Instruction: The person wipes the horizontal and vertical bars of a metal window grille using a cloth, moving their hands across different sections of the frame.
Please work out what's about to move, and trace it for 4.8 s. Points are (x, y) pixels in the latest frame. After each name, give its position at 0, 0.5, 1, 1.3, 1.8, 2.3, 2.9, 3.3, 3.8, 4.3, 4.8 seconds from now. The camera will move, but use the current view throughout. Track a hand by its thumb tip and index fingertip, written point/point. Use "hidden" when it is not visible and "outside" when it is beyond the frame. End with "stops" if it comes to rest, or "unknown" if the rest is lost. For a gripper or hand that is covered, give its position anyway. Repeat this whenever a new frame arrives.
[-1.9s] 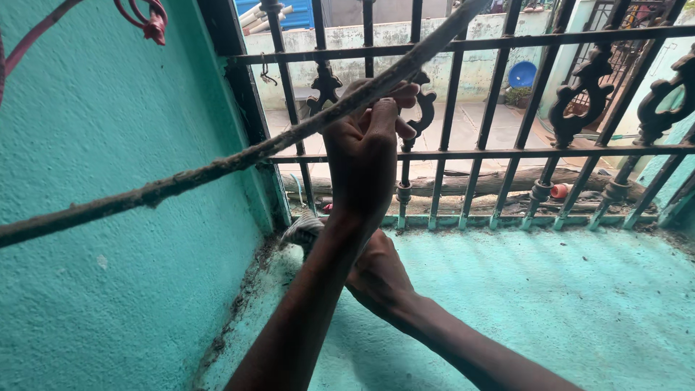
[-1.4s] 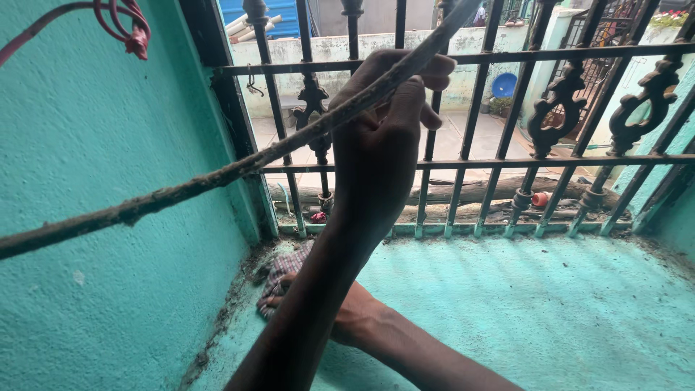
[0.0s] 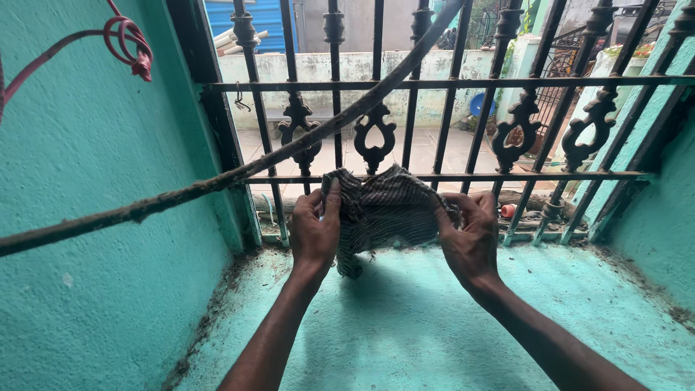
striped grey cloth: (382, 211) (378, 167) (365, 175) (359, 174) (362, 174) (365, 172) (365, 175) (367, 178) (363, 204) (365, 206) (362, 211)
left hand: (335, 187)/(342, 207) (381, 184)/(364, 164) (356, 219)/(357, 178) (370, 216)/(359, 180) (352, 198)/(350, 180) (343, 185)/(347, 177) (337, 184)/(342, 181) (349, 190)/(353, 188) (348, 229)/(351, 225) (369, 239)/(366, 229) (366, 236)/(363, 226)
right hand: (430, 206)/(436, 206) (391, 195)/(404, 170) (394, 230)/(388, 177) (389, 226)/(384, 182) (402, 230)/(392, 188) (386, 186)/(391, 184) (394, 182)/(399, 184) (389, 190)/(390, 192) (386, 222)/(386, 213) (378, 237)/(377, 227) (369, 237)/(369, 227)

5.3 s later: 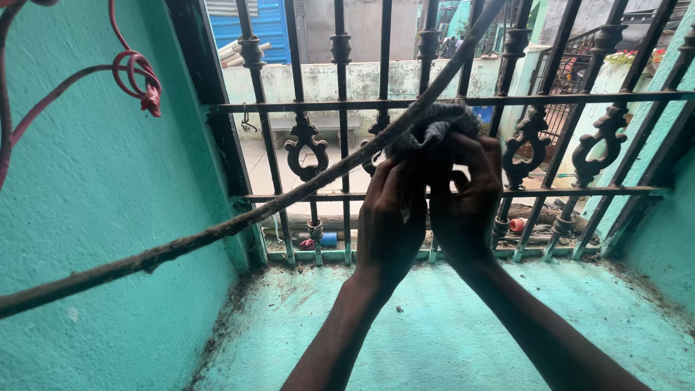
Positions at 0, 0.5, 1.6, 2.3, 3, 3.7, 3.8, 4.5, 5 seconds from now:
striped grey cloth: (429, 139) (423, 187) (408, 188) (475, 188) (436, 187) (427, 193) (435, 195) (479, 199) (459, 193)
left hand: (418, 187)/(414, 159) (421, 213)/(422, 199) (414, 230)/(404, 213) (469, 237)/(466, 211) (428, 234)/(425, 201) (429, 236)/(419, 217) (434, 239)/(427, 217) (459, 245)/(461, 217) (433, 215)/(439, 205)
right hand: (425, 164)/(434, 140) (445, 192)/(439, 190) (404, 231)/(411, 209) (458, 246)/(466, 209) (431, 247)/(440, 204) (428, 246)/(434, 217) (437, 240)/(438, 209) (469, 241)/(478, 205) (473, 210)/(481, 203)

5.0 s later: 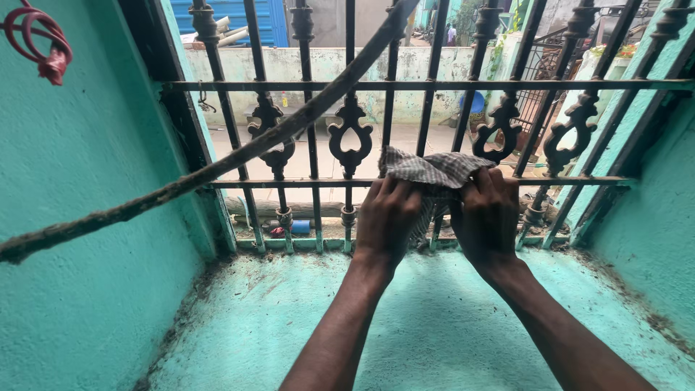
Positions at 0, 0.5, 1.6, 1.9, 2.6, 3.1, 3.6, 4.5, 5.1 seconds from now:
striped grey cloth: (434, 176) (349, 215) (302, 235) (294, 209) (290, 215) (295, 204) (289, 201) (359, 224) (365, 241)
left hand: (408, 198)/(414, 188) (342, 247)/(340, 224) (302, 262)/(295, 258) (304, 238)/(292, 216) (288, 237)/(278, 229) (289, 213)/(285, 207) (285, 212)/(271, 202) (324, 228)/(323, 218) (248, 202)/(250, 191)
right hand: (449, 193)/(457, 186) (371, 242)/(365, 242) (317, 271)/(320, 270) (308, 253)/(298, 214) (310, 258)/(304, 229) (301, 252)/(295, 211) (302, 256)/(298, 209) (372, 241)/(369, 212) (390, 200)/(369, 181)

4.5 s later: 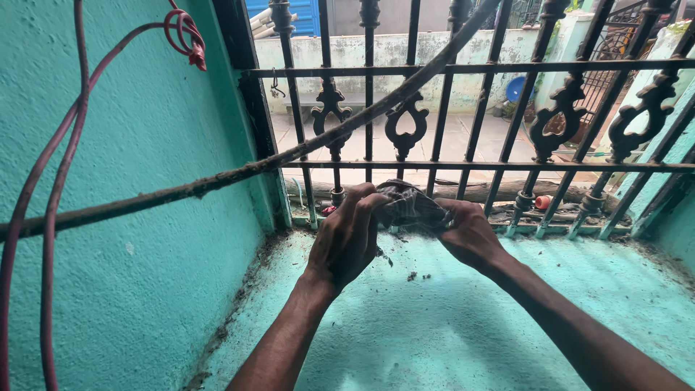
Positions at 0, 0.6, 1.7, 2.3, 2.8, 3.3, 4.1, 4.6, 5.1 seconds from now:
striped grey cloth: (409, 209) (419, 222) (485, 214) (604, 279) (391, 268) (497, 310) (604, 286) (452, 263) (409, 212)
left hand: (378, 210)/(378, 200) (310, 185)/(311, 175) (478, 215)/(475, 222) (397, 210)/(404, 197) (365, 195)/(374, 185) (381, 177)/(391, 169) (418, 156)/(430, 147) (478, 202)/(446, 178) (381, 181)/(383, 185)
right hand: (420, 225)/(418, 199) (444, 185)/(425, 166) (523, 134)/(500, 146) (596, 263)/(613, 258) (397, 239)/(385, 230) (473, 336)/(469, 329) (547, 292)/(555, 287) (473, 232)/(459, 215) (419, 191)/(417, 180)

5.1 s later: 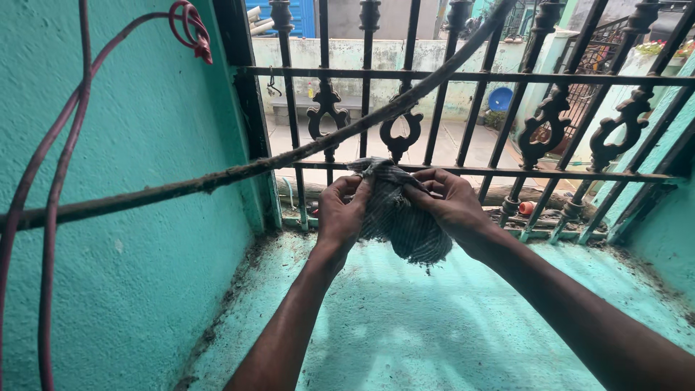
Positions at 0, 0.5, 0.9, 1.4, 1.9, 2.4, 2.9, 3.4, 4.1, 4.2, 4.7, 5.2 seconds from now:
striped grey cloth: (400, 213) (363, 154) (359, 155) (333, 134) (317, 154) (314, 155) (360, 140) (266, 70) (300, 52) (321, 43) (386, 57) (404, 59)
left hand: (373, 182)/(375, 186) (365, 193)/(371, 167) (341, 184)/(337, 165) (343, 175)/(339, 155) (352, 179)/(325, 150) (347, 189)/(337, 179) (343, 145)/(350, 140) (285, 92)/(280, 80) (292, 69)/(280, 56) (326, 69)/(313, 59) (382, 91)/(393, 77) (405, 83)/(416, 68)
right hand: (410, 192)/(408, 181) (387, 185)/(389, 163) (376, 184)/(380, 174) (353, 178)/(351, 157) (341, 188)/(326, 175) (350, 206)/(334, 183) (358, 192)/(350, 178) (383, 207)/(372, 180) (414, 200)/(399, 189) (409, 211)/(395, 198) (417, 205)/(403, 190) (431, 198)/(418, 189)

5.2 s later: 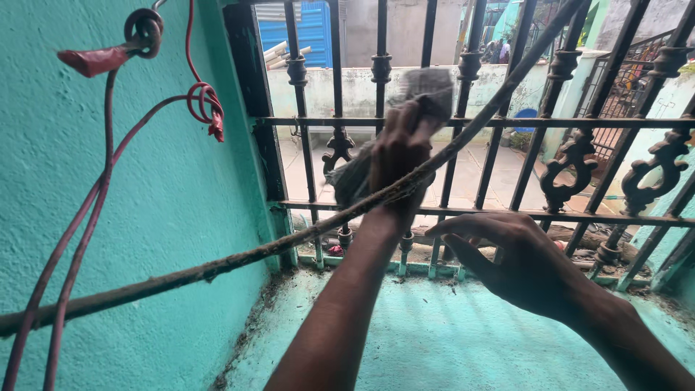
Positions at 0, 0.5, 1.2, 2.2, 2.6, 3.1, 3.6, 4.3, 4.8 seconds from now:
striped grey cloth: (421, 106) (378, 107) (414, 102) (459, 152) (363, 145) (419, 181) (424, 187) (358, 181) (359, 187)
left hand: (423, 129)/(433, 115) (377, 127)/(379, 121) (418, 128)/(421, 121) (450, 129)/(452, 126) (377, 141)/(351, 143) (405, 147)/(416, 145) (407, 171)/(409, 158) (346, 173)/(344, 166) (348, 180)/(346, 176)
right hand: (451, 249)/(437, 239) (465, 242)/(450, 231) (506, 206)/(492, 195) (522, 213)/(505, 199) (499, 216)/(485, 204) (500, 216)/(484, 200) (500, 221)/(485, 208) (489, 236)/(475, 222) (469, 248)/(454, 240)

